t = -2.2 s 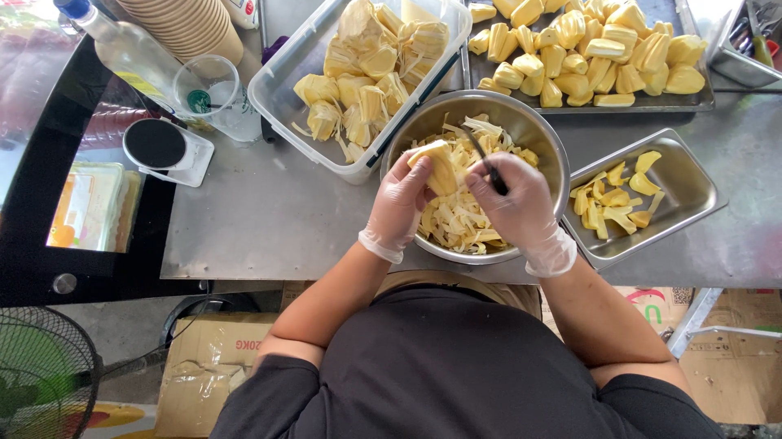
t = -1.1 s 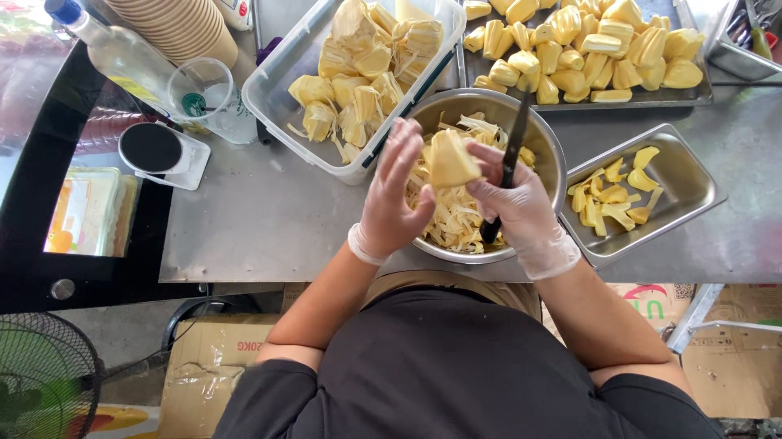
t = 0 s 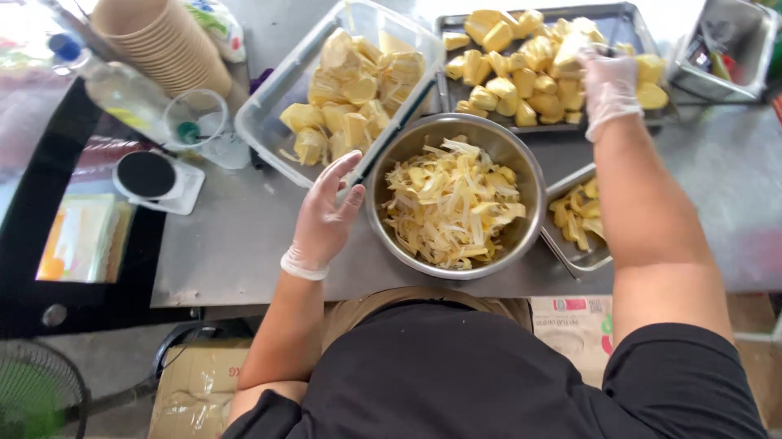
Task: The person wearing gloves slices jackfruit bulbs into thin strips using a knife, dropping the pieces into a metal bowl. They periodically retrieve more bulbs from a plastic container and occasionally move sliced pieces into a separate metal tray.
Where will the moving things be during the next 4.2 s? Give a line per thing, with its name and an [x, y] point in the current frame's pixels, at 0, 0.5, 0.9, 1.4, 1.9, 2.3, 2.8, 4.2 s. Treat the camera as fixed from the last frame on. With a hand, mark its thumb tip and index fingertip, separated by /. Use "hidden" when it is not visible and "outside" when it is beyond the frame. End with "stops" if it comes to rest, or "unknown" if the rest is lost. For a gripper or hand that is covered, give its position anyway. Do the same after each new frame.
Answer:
black-handled knife: [601, 50] [597, 82] [560, 167] [459, 198] [441, 202] [440, 194] [449, 196] [442, 218]
pale yellow jackfruit bulb: [571, 51] [583, 37] stops
small jackfruit bulb: [356, 129] [356, 129] [360, 120] [345, 118] [384, 237] [397, 242] [403, 236] [407, 222]
left hand: [364, 188]/[357, 154] [321, 133]/[321, 129] [356, 135]/[377, 111] [365, 124]/[359, 91] [428, 211]/[417, 180] [429, 215]/[424, 190] [434, 223]/[431, 191] [429, 222]/[439, 181]
right hand: [576, 47]/[585, 49] [586, 72]/[574, 73] [546, 160]/[526, 157] [465, 210]/[447, 175] [455, 223]/[448, 180] [451, 211]/[444, 192] [458, 208]/[443, 190] [456, 236]/[452, 189]

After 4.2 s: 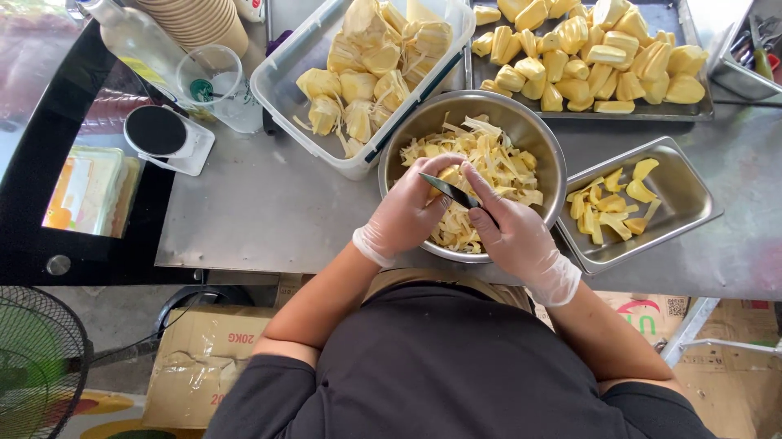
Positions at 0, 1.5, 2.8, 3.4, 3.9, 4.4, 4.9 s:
black-handled knife: [458, 195] [492, 168] [496, 174] [503, 172] [474, 173] [467, 168] [573, 162]
small jackfruit bulb: [445, 180] [423, 158] [450, 176] [422, 159] [440, 164] [440, 161] [427, 160]
left hand: [445, 200]/[457, 157] [411, 163]/[423, 130] [452, 198]/[450, 154] [410, 166]/[414, 132] [439, 183]/[431, 139] [436, 182]/[429, 143] [406, 158]/[427, 138]
right hand: [472, 214]/[470, 166] [498, 184]/[485, 154] [468, 187]/[476, 168] [476, 192]/[487, 159] [446, 193]/[453, 177] [460, 177]/[461, 171] [541, 174]/[541, 147]

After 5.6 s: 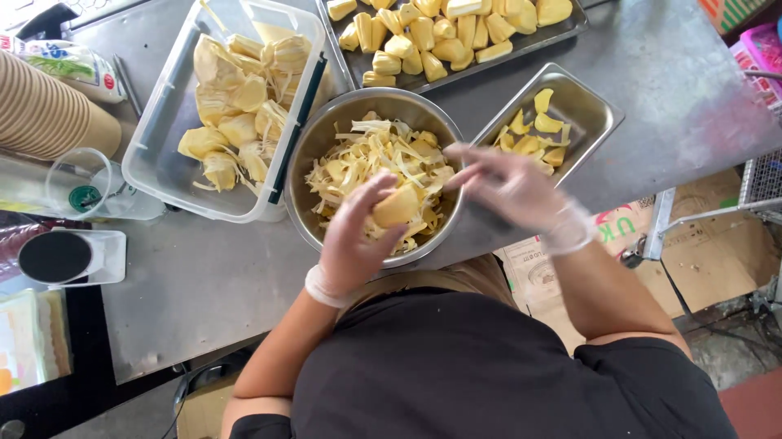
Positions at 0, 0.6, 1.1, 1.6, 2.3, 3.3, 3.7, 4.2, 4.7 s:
black-handled knife: [555, 67] outside [511, 76] [491, 148] [330, 213] [298, 194] [295, 184] [357, 161] [386, 169]
small jackfruit bulb: [396, 206] outside [409, 11] stops
plump jackfruit bulb: [220, 169] [215, 170] [212, 171] [147, 128] [296, 194] [311, 198] [318, 203] [302, 211] [287, 205]
left hand: [401, 228]/[387, 179] [249, 240]/[224, 208] [204, 174]/[208, 163] [117, 126]/[151, 124] [317, 207]/[283, 163] [320, 210]/[292, 178] [324, 211]/[297, 189] [330, 220]/[290, 179] [316, 213]/[267, 184]
right hand: [472, 185]/[460, 153] outside [488, 79]/[476, 76] [487, 165]/[473, 146] [366, 231]/[342, 185] [341, 215]/[325, 154] [348, 209]/[323, 157] [371, 179]/[358, 149] [383, 163]/[376, 139]

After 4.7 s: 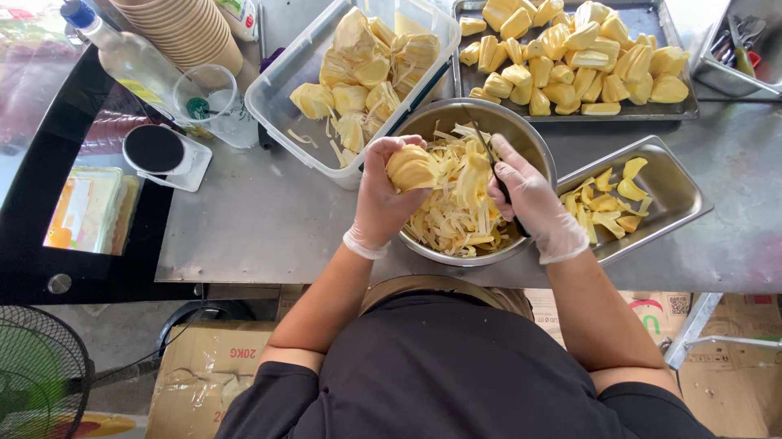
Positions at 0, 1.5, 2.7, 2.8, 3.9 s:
black-handled knife: [496, 171] [471, 166] [462, 185] [472, 167] [497, 159]
plump jackfruit bulb: [412, 168] [439, 176] [431, 187] [421, 184] [401, 166]
left hand: [429, 185]/[401, 143] [453, 206]/[438, 135] [444, 220]/[449, 161] [441, 216]/[441, 161] [425, 190]/[415, 136]
right hand: [499, 164]/[495, 141] [458, 195]/[459, 148] [452, 211]/[453, 153] [470, 200]/[469, 142] [497, 176]/[493, 143]

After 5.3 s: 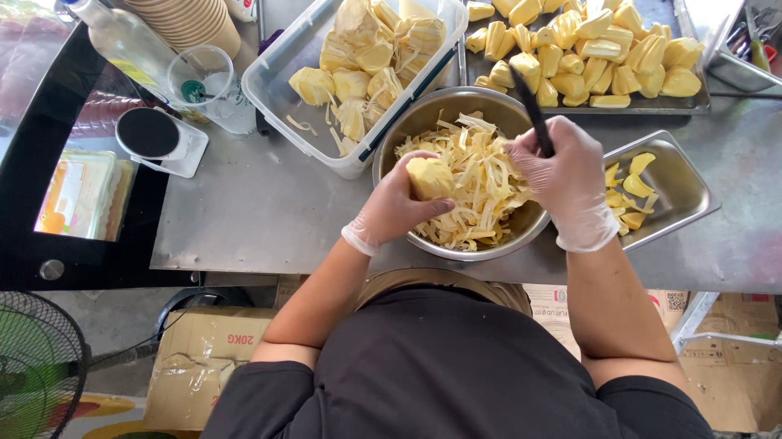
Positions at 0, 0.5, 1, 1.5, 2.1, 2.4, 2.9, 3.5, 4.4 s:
black-handled knife: [533, 112] [457, 168] [426, 163] [428, 190] [421, 173] [463, 161] [469, 163] [459, 155] [449, 148]
plump jackfruit bulb: [430, 178] [420, 169] [420, 177] [415, 170] [417, 178] [411, 165] [390, 157] [425, 170] [425, 169]
left hand: [452, 207]/[440, 153] [443, 181]/[415, 144] [437, 179]/[418, 143] [436, 175]/[412, 142] [435, 170]/[412, 141] [428, 175]/[414, 139] [384, 162]/[415, 138] [410, 154]/[442, 159] [436, 170]/[436, 158]
right hand: [510, 147]/[526, 149] [477, 195]/[476, 147] [452, 195]/[449, 140] [451, 214]/[448, 157] [450, 197]/[432, 154] [465, 180]/[458, 146] [487, 175]/[483, 141] [448, 187]/[453, 166] [447, 180]/[449, 157]

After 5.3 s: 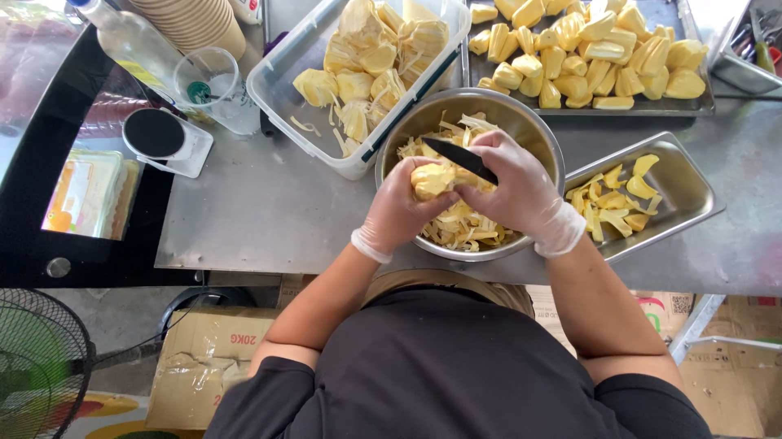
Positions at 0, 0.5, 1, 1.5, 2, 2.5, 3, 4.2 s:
black-handled knife: [464, 160] [483, 172] [504, 173] [564, 183] [611, 157] [584, 131] [538, 144] [561, 19]
plump jackfruit bulb: [433, 179] [433, 186] [423, 171] [408, 164] [447, 179] [447, 181] [446, 187] [552, 48]
left hand: [456, 199]/[437, 167] [454, 211]/[444, 166] [428, 187]/[441, 146] [439, 185]/[401, 123] [454, 202]/[441, 125] [451, 204]/[448, 137] [453, 209]/[450, 147] [322, 140]/[305, 107]
right hand: [460, 184]/[460, 155] [467, 182]/[466, 169] [474, 195]/[481, 157] [540, 176]/[538, 167] [601, 170]/[605, 159] [562, 159]/[523, 142] [539, 169]/[504, 148] [552, 46]/[570, 35]

